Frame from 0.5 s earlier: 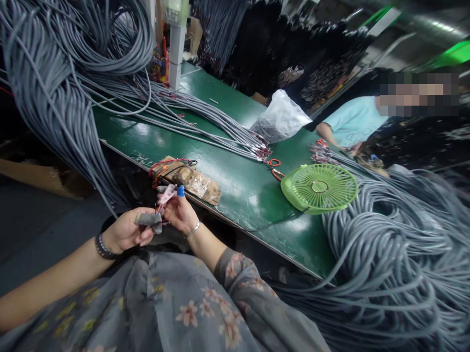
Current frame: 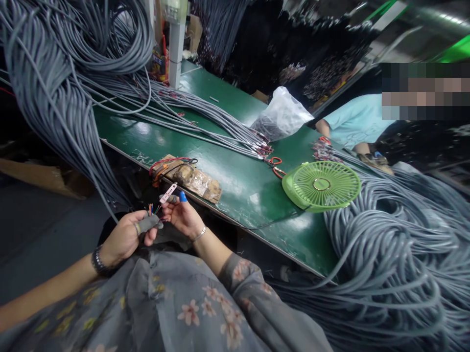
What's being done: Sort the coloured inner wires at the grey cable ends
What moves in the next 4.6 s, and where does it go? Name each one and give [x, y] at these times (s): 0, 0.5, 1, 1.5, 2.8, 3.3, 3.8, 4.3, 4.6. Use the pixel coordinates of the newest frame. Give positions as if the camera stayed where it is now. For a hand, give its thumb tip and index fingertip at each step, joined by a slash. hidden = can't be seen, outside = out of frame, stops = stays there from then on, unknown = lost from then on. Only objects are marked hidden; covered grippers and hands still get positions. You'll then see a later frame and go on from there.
left hand: [164, 221]/[155, 229] [163, 219]/[159, 229] [158, 223]/[155, 224] [160, 224]/[152, 228] [152, 218]/[147, 219] [153, 218]/[148, 222] [151, 221]/[145, 220] [160, 219]/[153, 222] [164, 228]/[157, 231]
right hand: [176, 185]/[163, 200] [159, 216]/[163, 215] [163, 207]/[164, 211] [154, 217]/[163, 221] [147, 222]/[163, 222] [146, 216]/[158, 217] [157, 212]/[166, 215] [154, 211]/[160, 213] [148, 216]/[159, 217]

